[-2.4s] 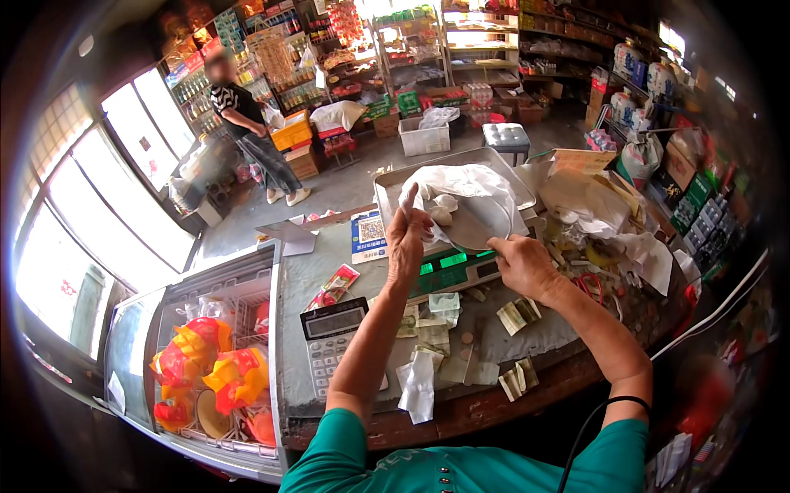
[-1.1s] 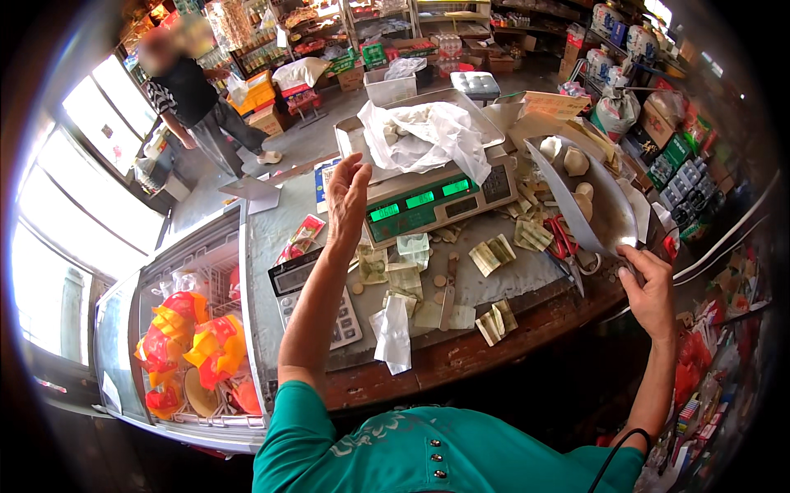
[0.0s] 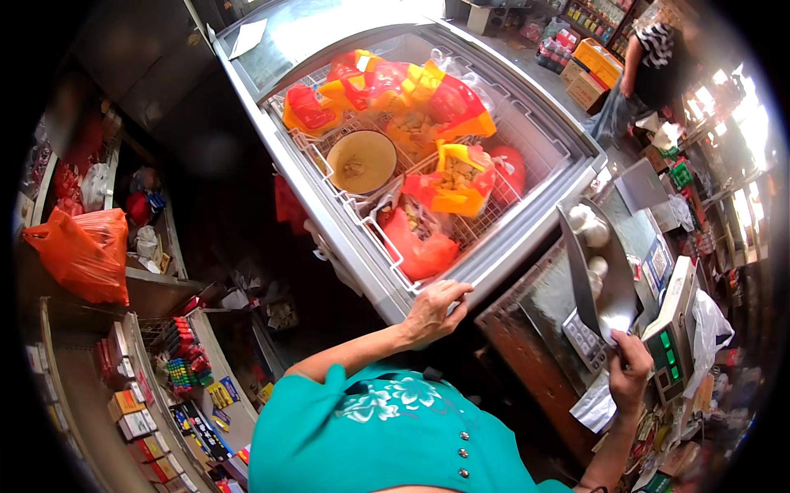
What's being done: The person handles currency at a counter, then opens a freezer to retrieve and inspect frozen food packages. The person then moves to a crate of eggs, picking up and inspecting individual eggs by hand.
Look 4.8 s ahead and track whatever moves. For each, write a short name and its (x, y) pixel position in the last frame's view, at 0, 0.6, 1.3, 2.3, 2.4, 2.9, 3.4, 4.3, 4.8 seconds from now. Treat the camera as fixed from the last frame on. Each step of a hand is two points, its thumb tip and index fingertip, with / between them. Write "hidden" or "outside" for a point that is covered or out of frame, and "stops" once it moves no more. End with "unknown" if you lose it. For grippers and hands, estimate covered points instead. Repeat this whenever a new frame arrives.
metal scoop: (597, 274) (431, 108) (659, 168) (699, 452) (699, 443) (696, 426) (723, 428) stops
scoopful of white frozen balls: (591, 240) (436, 106) hidden hidden hidden hidden hidden hidden hidden
left hand: (469, 303)/(476, 290) (409, 268)/(408, 253) (390, 271)/(392, 262) (408, 281)/(403, 269) (411, 281)/(403, 269) (414, 287)/(403, 280) (435, 314)/(432, 293) (435, 325)/(442, 289) (432, 314)/(429, 286)
right hand: (620, 354)/(621, 337) (484, 128)/(481, 125) (616, 323)/(625, 304) (659, 465)/(662, 461) (664, 455)/(665, 453) (658, 443)/(664, 439) (640, 433)/(649, 427) (607, 367)/(609, 358) (680, 307)/(671, 297)

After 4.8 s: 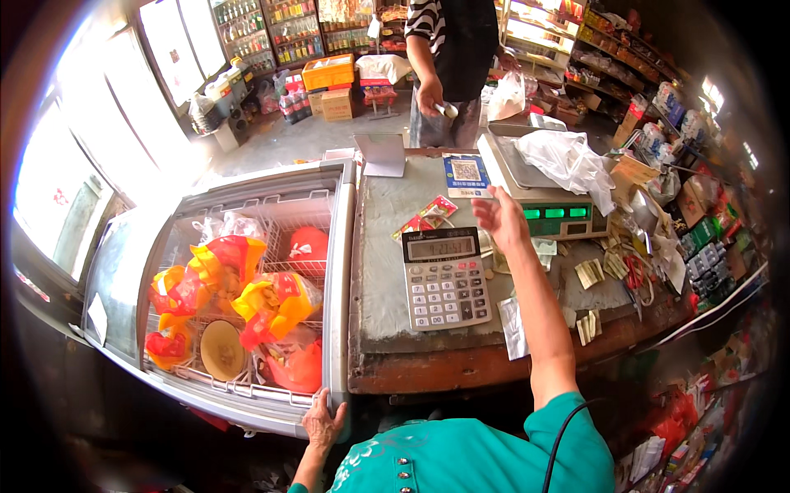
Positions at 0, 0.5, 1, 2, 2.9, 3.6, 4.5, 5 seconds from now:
grey-blue ten-yuan banknote: (446, 110) (459, 147) (415, 325) (425, 318) (475, 312) (498, 231) (567, 291) (563, 301)
left hand: (344, 406)/(324, 392) (340, 383)/(327, 370) (412, 325)/(413, 308) (421, 333)/(422, 324) (444, 308)/(445, 311) (458, 237)/(461, 241) (533, 281)/(531, 287) (534, 290)/(532, 295)
right hand: (498, 186)/(486, 188) (465, 153)/(458, 156) (417, 329)/(417, 325) (447, 296)/(454, 308) (513, 307)/(509, 312) (586, 360)/(582, 358) (565, 361)/(582, 365) (563, 390)/(581, 392)

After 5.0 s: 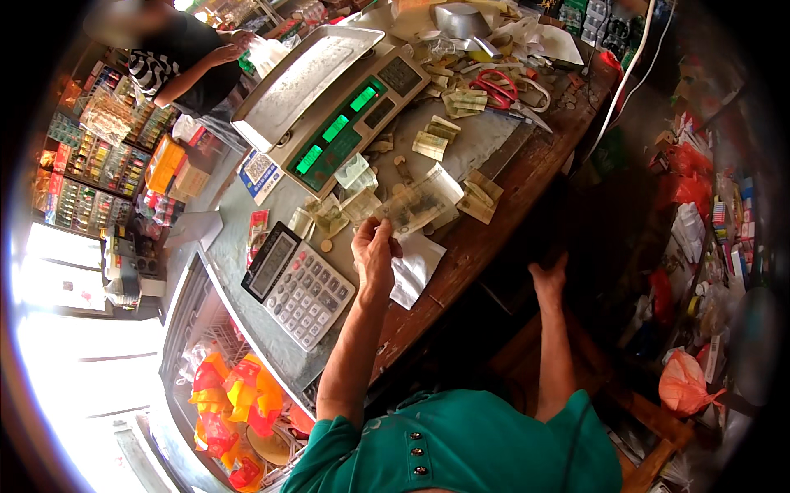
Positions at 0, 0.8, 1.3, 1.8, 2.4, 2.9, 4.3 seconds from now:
grey-blue ten-yuan banknote: (418, 203) (424, 249) stops
yellow-green banknote: (479, 196) (450, 199) (395, 231) (378, 243) (335, 272) (339, 295) (295, 338)
pale green banknote: (354, 174) (354, 174) (354, 174) (354, 174) (366, 139) (325, 274) hidden
green banknote: (330, 218) (330, 218) (330, 218) (330, 218) (330, 218) (330, 218) (367, 190)
left hand: (384, 218)/(390, 220) (382, 259)/(342, 231) (387, 241)/(391, 240) (357, 238)/(366, 233) (317, 261)/(329, 253) (321, 278)/(332, 271) (280, 329)/(285, 322)
right hand: (532, 261)/(556, 244) (461, 196)/(459, 187) (407, 202)/(400, 203) (381, 208)/(371, 204) (375, 116)/(373, 112) (314, 260)/(306, 255) (382, 175)/(379, 175)

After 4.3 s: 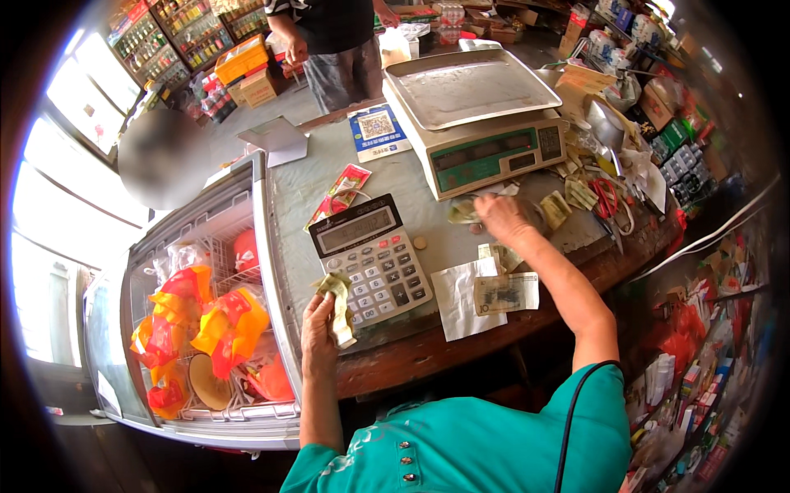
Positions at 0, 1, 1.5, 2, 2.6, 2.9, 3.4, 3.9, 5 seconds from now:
yellow-green banknote: (336, 308) (341, 303) (386, 292) (464, 251) (429, 245) (403, 254) (389, 250) (385, 242) (325, 115)
green banknote: (464, 212) (470, 216) (534, 206) (481, 229) (438, 190) (403, 198) (382, 195) (378, 190) (337, 143)
left hand: (326, 293)/(333, 288) (335, 285)/(343, 275) (378, 269)/(388, 262) (453, 217)/(464, 206) (418, 217)/(424, 216) (396, 218)/(400, 220) (382, 226)/(379, 215) (379, 230)/(371, 210) (283, 315)/(290, 313)
right hand: (484, 207)/(482, 206) (478, 223)/(475, 216) (528, 210)/(525, 195) (477, 228)/(484, 222) (453, 194)/(450, 187) (420, 215)/(411, 202) (398, 225)/(399, 219) (393, 208)/(390, 196) (355, 102)/(352, 103)

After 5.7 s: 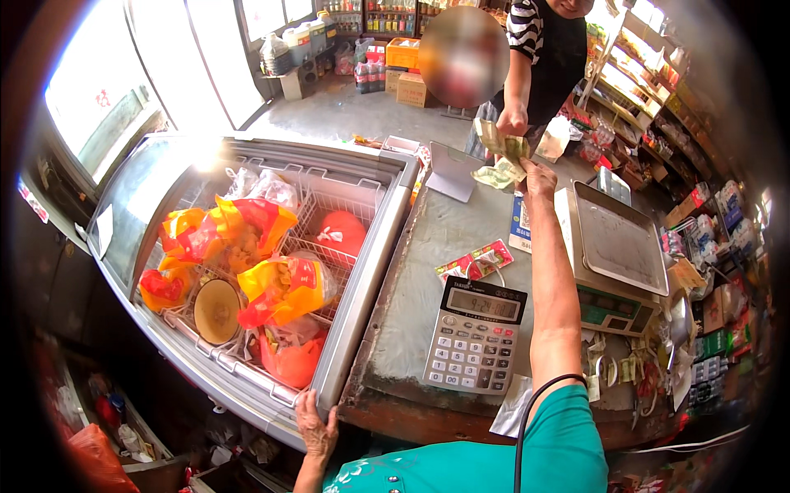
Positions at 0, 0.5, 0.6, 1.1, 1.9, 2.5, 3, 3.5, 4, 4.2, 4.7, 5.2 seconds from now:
green banknote: (497, 175) (504, 159) (506, 156) hidden hidden hidden hidden hidden hidden hidden hidden hidden
red and yellow bag of beige frozen balls: (251, 230) (251, 230) (251, 230) (251, 230) (251, 230) (251, 230) (251, 230) (251, 230) (252, 233) (259, 234) (256, 237) (271, 242)
left hand: (333, 409)/(311, 390) (341, 419)/(315, 391) (341, 419)/(314, 392) (352, 423)/(320, 391) (260, 394)/(255, 387) (248, 400)/(244, 379) (200, 297)/(198, 284) (214, 267)/(213, 262) (208, 249)/(209, 239) (212, 240)/(216, 238) (217, 214)/(220, 217) (226, 225)/(231, 227)
right hand: (521, 153)/(520, 157) (527, 148)/(526, 151) (530, 145)/(529, 147) (520, 164)/(516, 159) (307, 397)/(310, 395) (307, 402)/(309, 402) (327, 398)/(323, 393) (331, 401)/(327, 398) (283, 359)/(282, 354) (237, 326)/(234, 322) (234, 279)/(238, 279) (251, 270)/(256, 262)

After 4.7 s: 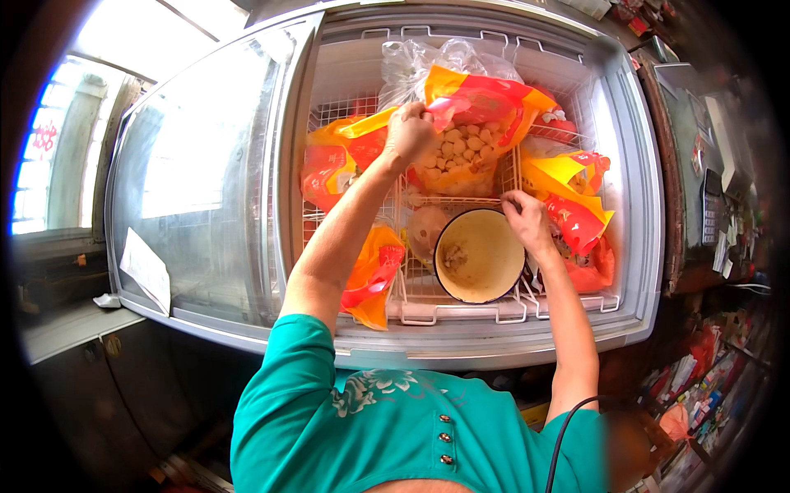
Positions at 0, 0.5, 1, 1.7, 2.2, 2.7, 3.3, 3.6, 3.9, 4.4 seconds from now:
red and yellow bag of beige frozen balls: (470, 133) (465, 136) (474, 133) (484, 131) (490, 131) (494, 137) (495, 130) (483, 126) stops
red and yellow bag of frozen food: (343, 158) (343, 158) (343, 158) (343, 158) (343, 158) (343, 158) (343, 158) (334, 173) (342, 183) (331, 170)
left hand: (429, 114)/(426, 117) (429, 129)/(429, 129) (431, 101)/(427, 106) (479, 82)/(481, 96) (493, 87)/(494, 103) (485, 84)/(484, 95) (413, 174)/(413, 171) (431, 157)/(430, 151) (425, 147)/(423, 139) (424, 159)/(418, 155)
right hand: (507, 201)/(506, 199) (464, 180)/(464, 168) (452, 185)/(450, 178) (460, 184)/(462, 179) (380, 170)/(385, 161) (442, 176)/(440, 176) (451, 173)/(451, 172) (447, 176)/(446, 175) stops

